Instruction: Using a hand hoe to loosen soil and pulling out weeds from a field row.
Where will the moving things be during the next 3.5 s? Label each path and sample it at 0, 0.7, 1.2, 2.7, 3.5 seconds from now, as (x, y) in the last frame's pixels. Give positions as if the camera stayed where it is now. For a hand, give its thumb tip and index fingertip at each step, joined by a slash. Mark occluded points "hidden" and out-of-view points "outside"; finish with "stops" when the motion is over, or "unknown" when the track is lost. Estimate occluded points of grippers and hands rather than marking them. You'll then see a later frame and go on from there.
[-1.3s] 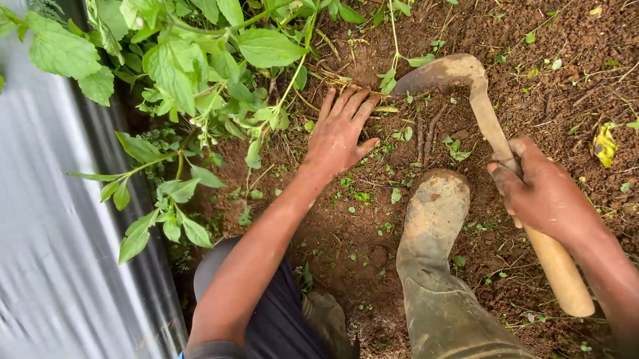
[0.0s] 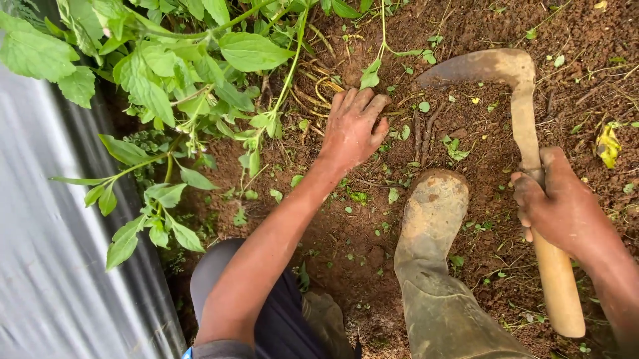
curved hand hoe with wooden handle: (528, 150) (520, 126) (472, 129) (237, 77) (261, 101)
leafy green weed sprig: (152, 186) (152, 186) (152, 186) (173, 227) (143, 291)
left hand: (385, 122)/(387, 98) (349, 109)/(351, 95) (272, 103)/(259, 86) (222, 131)/(221, 126) (209, 171)/(225, 187)
right hand: (521, 181)/(526, 178) (506, 154)/(512, 144) (465, 162)/(472, 152) (259, 117)/(249, 105) (277, 129)/(276, 117)

